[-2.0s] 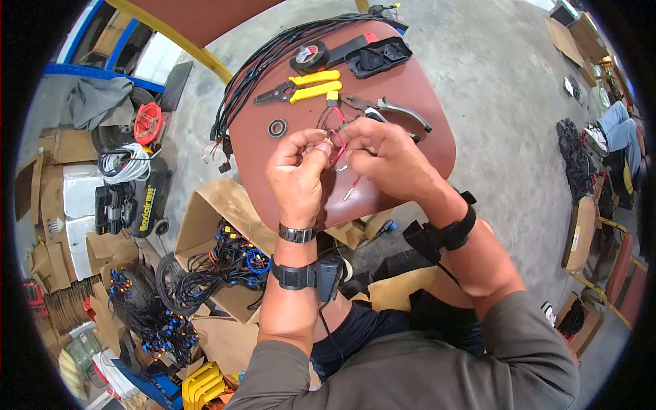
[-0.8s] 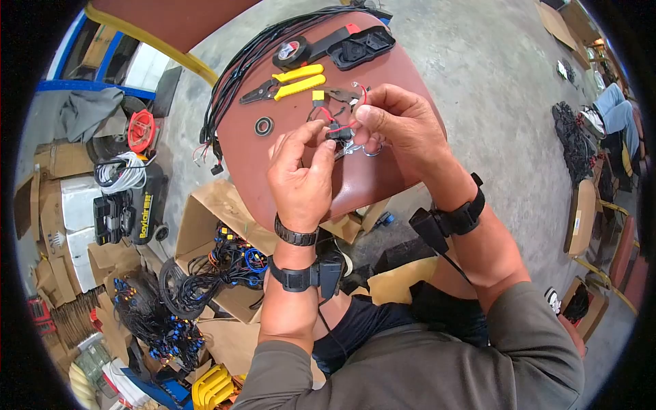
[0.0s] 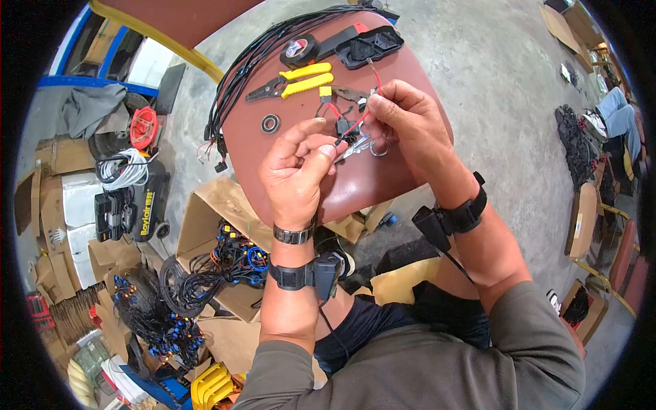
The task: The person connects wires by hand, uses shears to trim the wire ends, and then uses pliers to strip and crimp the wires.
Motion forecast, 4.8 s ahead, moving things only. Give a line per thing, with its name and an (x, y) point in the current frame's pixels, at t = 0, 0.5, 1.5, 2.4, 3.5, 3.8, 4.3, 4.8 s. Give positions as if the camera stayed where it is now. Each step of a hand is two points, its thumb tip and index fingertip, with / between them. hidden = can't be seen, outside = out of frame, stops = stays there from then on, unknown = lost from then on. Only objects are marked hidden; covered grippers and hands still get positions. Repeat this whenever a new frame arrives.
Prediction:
wire harness with red lead, fuse holder and yellow connector: (343, 131) (344, 131) (345, 131) (342, 134) (302, 122) stops
long-nose pliers with black and grey handles: (357, 97) (357, 97) (357, 97) (357, 97) (370, 103) (376, 87) (363, 108) (361, 114)
left hand: (330, 149)/(321, 122) (330, 147)/(323, 120) (336, 150)/(329, 119) (344, 147)/(342, 133) (299, 135)/(294, 126) (293, 131)/(296, 126) (293, 129)/(295, 126) (291, 137)/(294, 133)
right hand: (371, 97)/(371, 106) (365, 105)/(364, 115) (357, 114)/(360, 128) (363, 113)/(363, 125) (394, 124)/(389, 105) (398, 106)/(398, 103) (365, 136)/(353, 122) (375, 132)/(373, 90)

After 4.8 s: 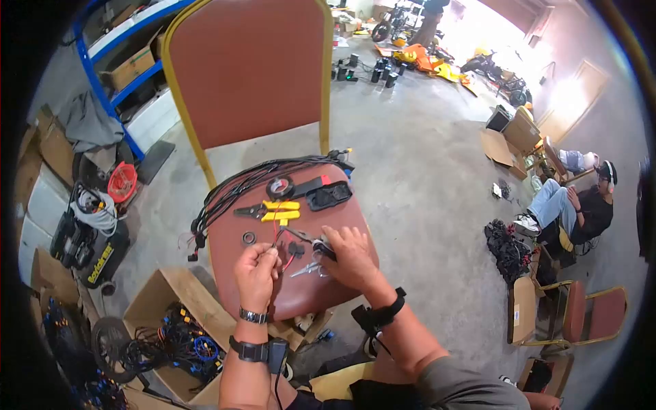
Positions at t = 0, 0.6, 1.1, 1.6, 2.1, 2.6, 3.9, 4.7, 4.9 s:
wire harness with red lead, fuse holder and yellow connector: (281, 240) (278, 251) (283, 253) (282, 245) (287, 232) (284, 229) (295, 238) stops
long-nose pliers with black and grey handles: (318, 244) (322, 254) (322, 254) (316, 243) (328, 228) (311, 244) (311, 253) stops
left hand: (272, 250)/(274, 249) (272, 270)/(274, 268) (279, 259)/(280, 256) (276, 250)/(278, 246) (282, 240)/(282, 238) (281, 236)/(281, 235) (291, 248)/(293, 247) (292, 250)/(295, 249) (289, 251)/(293, 254)
right hand: (326, 257)/(328, 229) (379, 384)/(380, 343) (374, 323)/(380, 285) (336, 255)/(332, 240) (333, 248)/(323, 232) (320, 264)/(313, 241) (322, 269)/(315, 241) (319, 265)/(318, 247) (317, 263)/(315, 242)

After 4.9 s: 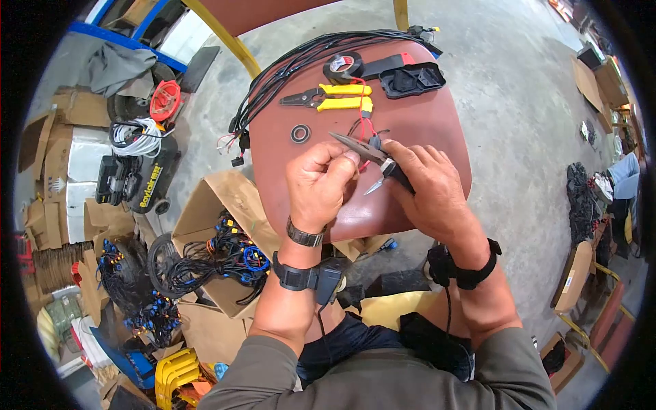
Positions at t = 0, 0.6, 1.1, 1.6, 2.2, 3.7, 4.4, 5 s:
wire harness with red lead, fuse holder and yellow connector: (363, 133) (370, 138) (375, 137) (377, 141) (374, 138) (366, 133) (370, 132) (378, 125)
left hand: (350, 157)/(356, 162) (346, 155)/(356, 159) (354, 157)/(361, 162) (358, 160)/(363, 164) (363, 159)/(366, 160) (356, 153)/(353, 148) (375, 163)/(373, 157) (375, 155)/(373, 151)
right hand: (390, 177)/(390, 146) (396, 176)/(392, 137) (402, 175)/(396, 150) (400, 188)/(402, 175) (403, 189)/(401, 157) (391, 181)/(383, 191) (398, 188)/(404, 187) (396, 183)/(401, 179)

